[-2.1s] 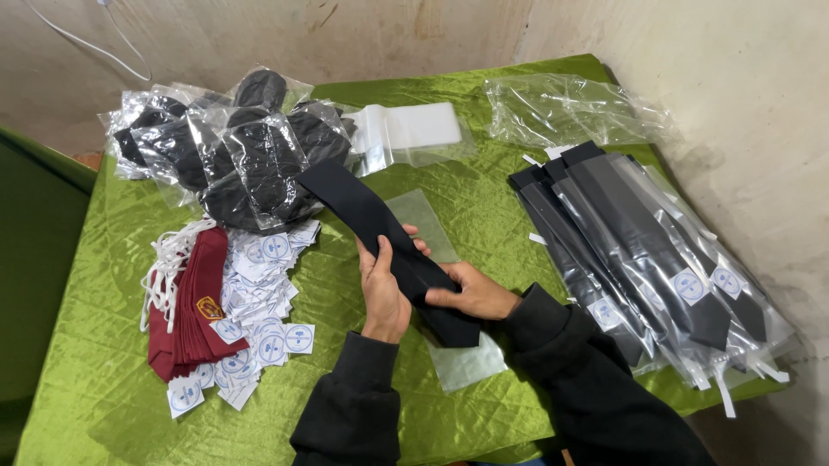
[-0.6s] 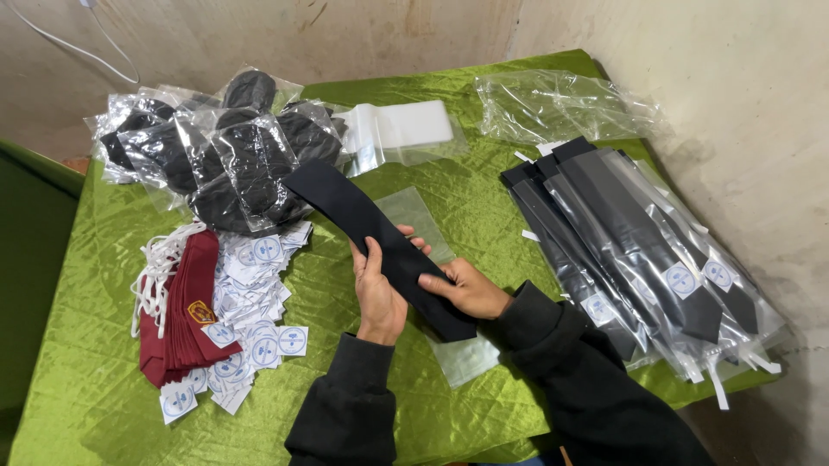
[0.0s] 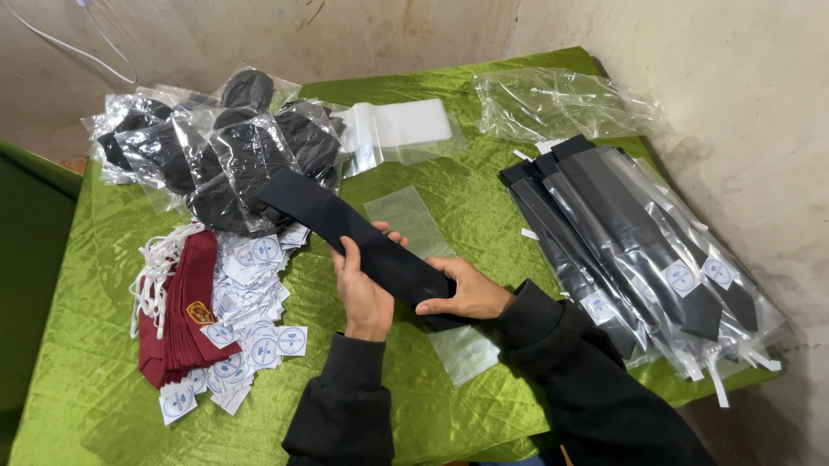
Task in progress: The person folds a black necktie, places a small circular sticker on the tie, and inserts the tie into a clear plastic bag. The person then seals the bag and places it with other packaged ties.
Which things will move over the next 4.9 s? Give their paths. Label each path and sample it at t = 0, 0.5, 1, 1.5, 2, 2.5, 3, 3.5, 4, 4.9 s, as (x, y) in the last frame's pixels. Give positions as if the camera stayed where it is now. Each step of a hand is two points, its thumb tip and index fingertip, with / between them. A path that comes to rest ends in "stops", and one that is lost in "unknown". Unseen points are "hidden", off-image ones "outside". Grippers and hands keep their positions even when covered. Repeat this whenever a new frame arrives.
black necktie: (367, 247) (381, 247) (380, 245) (376, 244) (381, 246) (391, 244) (425, 264) (425, 260) (396, 254) (382, 254)
left hand: (346, 238)/(336, 219) (364, 240)/(356, 220) (364, 239)/(352, 223) (356, 238)/(344, 222) (366, 240)/(353, 223) (374, 237)/(388, 215) (402, 253)/(406, 235) (411, 248)/(410, 225) (368, 236)/(378, 215) (337, 236)/(345, 217)
right hand: (409, 309)/(403, 284) (437, 253)/(446, 287) (407, 289)/(418, 289) (427, 258)/(428, 271) (417, 281)/(428, 284) (445, 238)/(427, 264) (422, 271)/(429, 257) (431, 242)/(431, 250) (442, 238)/(444, 272) (425, 273)/(443, 294)

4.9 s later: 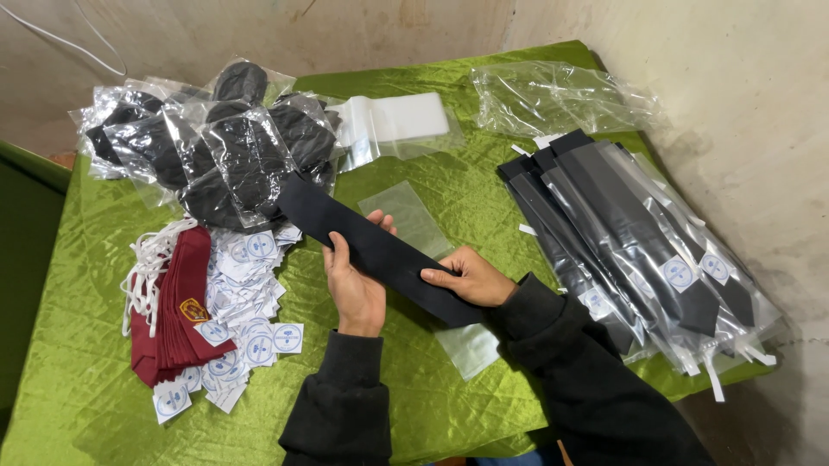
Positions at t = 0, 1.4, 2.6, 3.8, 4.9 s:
black necktie: (380, 251) (437, 315) (427, 260) (493, 323) (442, 308)
left hand: (334, 233)/(342, 214) (339, 226)/(354, 206) (277, 251)/(376, 241) (475, 288)/(474, 323) (417, 254)/(385, 216)
right hand: (423, 270)/(442, 290) (411, 296)/(422, 303) (498, 199)/(494, 203) (441, 243)/(442, 246) (447, 265)/(462, 317)

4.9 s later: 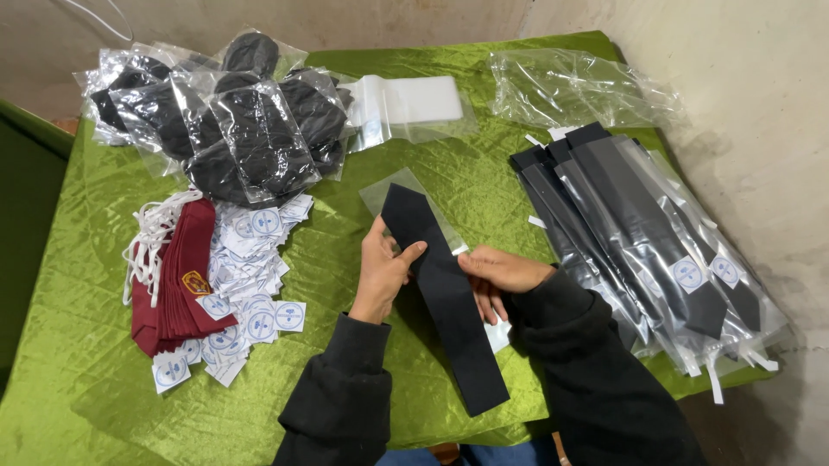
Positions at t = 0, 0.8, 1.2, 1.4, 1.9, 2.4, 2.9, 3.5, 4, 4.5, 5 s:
black necktie: (448, 298) (461, 316) (458, 317) (460, 313) (465, 311) (465, 302) (464, 307) (466, 305) (464, 306) stops
small white sticker with blue round logo: hidden hidden hidden hidden (435, 227) (439, 234) (442, 242) (446, 241) (440, 241) (435, 262) (437, 248)
left hand: (426, 242)/(395, 202) (292, 220)/(284, 210) (271, 238)/(256, 223) (269, 237)/(250, 217) (422, 233)/(417, 204) (426, 231)/(425, 233) (437, 235)/(437, 242) (436, 239)/(431, 228) (420, 234)/(406, 208) (411, 232)/(400, 208) (412, 234)/(398, 207)
right hand: (455, 255)/(467, 308) (433, 245)/(435, 247) (429, 246)/(432, 251) (434, 236)/(440, 250) (452, 239)/(453, 200) (458, 227)/(465, 189) (450, 229)/(449, 232) (453, 227)/(455, 229) (449, 230)/(453, 235) (452, 235)/(455, 246) (447, 243)/(457, 250)

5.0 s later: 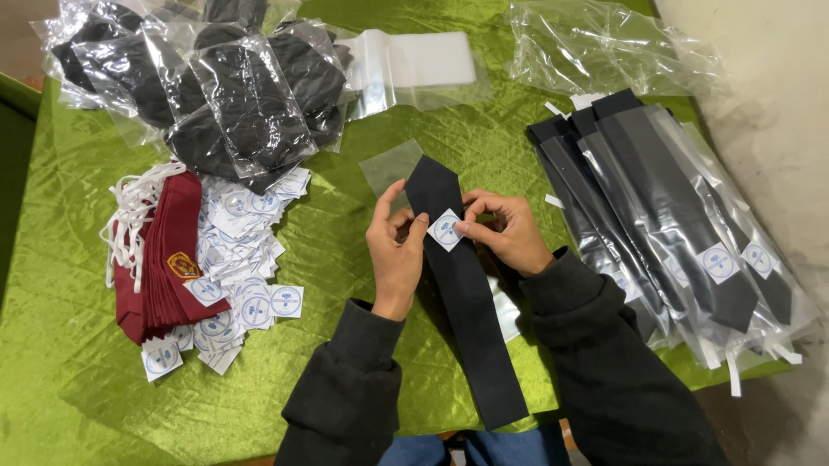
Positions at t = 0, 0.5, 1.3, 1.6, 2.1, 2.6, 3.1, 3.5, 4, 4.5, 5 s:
small white sticker with blue round logo: (447, 230) (446, 232) (450, 233) (449, 233) (455, 231) (463, 219) (470, 217) (463, 225) (455, 226) stops
left hand: (420, 215)/(404, 183) (430, 209)/(437, 201) (440, 210)/(436, 205) (440, 208)/(438, 206) (446, 212)/(440, 204) (426, 211)/(429, 213) (428, 209)/(433, 209) (426, 209)/(428, 205) (448, 217)/(445, 209) (448, 217)/(451, 207) (451, 209)/(453, 228)
right hand: (458, 225)/(468, 232) (454, 225)/(464, 240) (462, 214)/(470, 228) (456, 224)/(466, 236) (458, 223)/(464, 225) (467, 212)/(468, 186) (468, 210)/(468, 211) (454, 226)/(465, 224) (449, 232)/(469, 228) (457, 212)/(462, 217) (444, 210)/(457, 225)

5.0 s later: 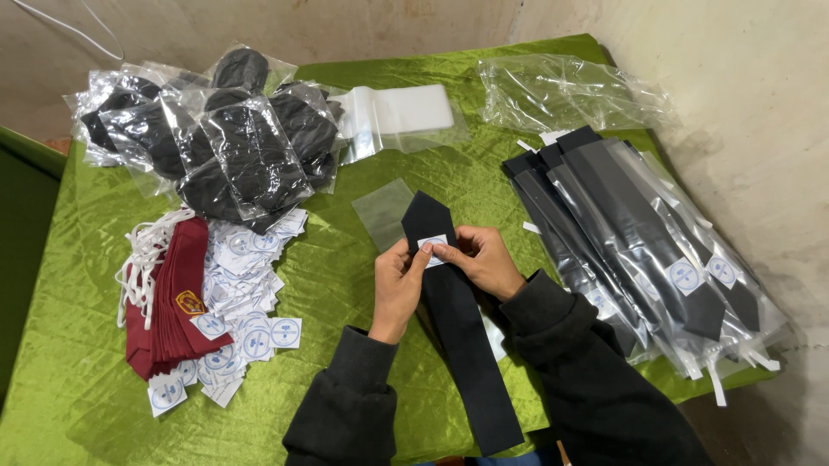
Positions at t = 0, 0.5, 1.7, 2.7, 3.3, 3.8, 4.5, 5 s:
black necktie: (457, 321) (459, 321) (469, 326) (486, 326) (483, 331) (480, 331) (480, 334) (482, 328)
small white sticker with blue round logo: (434, 251) (436, 248) (431, 256) (451, 252) (445, 257) (444, 260) (441, 261) (447, 255)
long clear plastic bag: (429, 272) (429, 272) (380, 194) (396, 188) (402, 181) stops
left hand: (431, 239)/(434, 256) (433, 245)/(426, 263) (313, 179)/(298, 169) (413, 269)/(412, 255) (408, 241)/(401, 249) (403, 241)/(393, 247) (385, 206)/(368, 174) (410, 214)/(396, 185)
right hand: (426, 240)/(439, 254) (441, 235)/(453, 255) (430, 245)/(451, 264) (454, 240)/(460, 248) (448, 244)/(450, 247) (446, 248)/(453, 249) (443, 249)/(443, 241) (444, 242)/(440, 237)

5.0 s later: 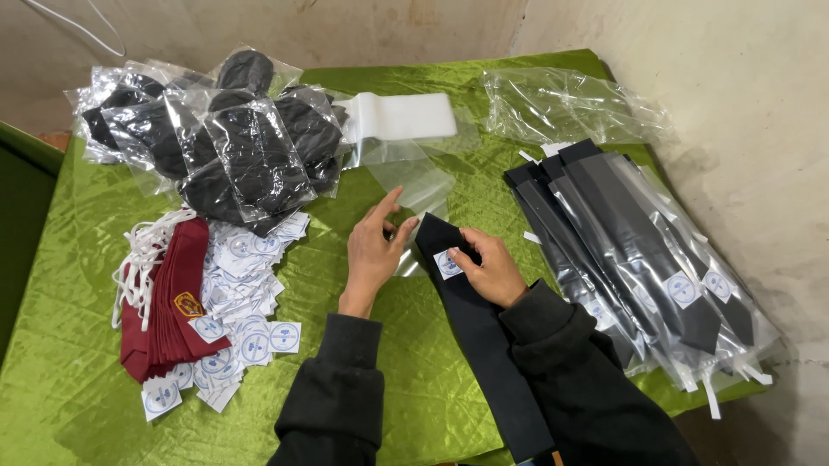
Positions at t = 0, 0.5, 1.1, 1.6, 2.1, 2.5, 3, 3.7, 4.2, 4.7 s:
black necktie: (483, 337) (484, 336) (481, 349) (477, 348) (479, 368) (472, 358) (478, 356) (464, 354) (476, 353) (473, 352)
small white sticker with blue round logo: (449, 263) (451, 262) (443, 284) (442, 280) (440, 313) (441, 300) (449, 294) (440, 288) (438, 286) (438, 276)
long clear plastic bag: (412, 186) (397, 193) (396, 195) (401, 192) (398, 197) (400, 190) (398, 190) (400, 195) (385, 197) (382, 198)
left hand: (413, 220)/(400, 191) (378, 228)/(368, 194) (398, 235)/(399, 217) (403, 265)/(402, 239) (398, 242)/(387, 238) (400, 242)/(391, 241) (403, 243)/(399, 247) (412, 256)/(409, 250) (407, 267)/(381, 220) (419, 277)/(392, 223)
right hand: (447, 249)/(443, 244) (448, 248)/(449, 250) (439, 271)/(445, 272) (437, 267)/(441, 268) (431, 302)/(432, 301) (436, 290)/(430, 288) (443, 286)/(437, 285) (436, 276)/(439, 279) (435, 271)/(434, 271) (437, 268)/(438, 249)

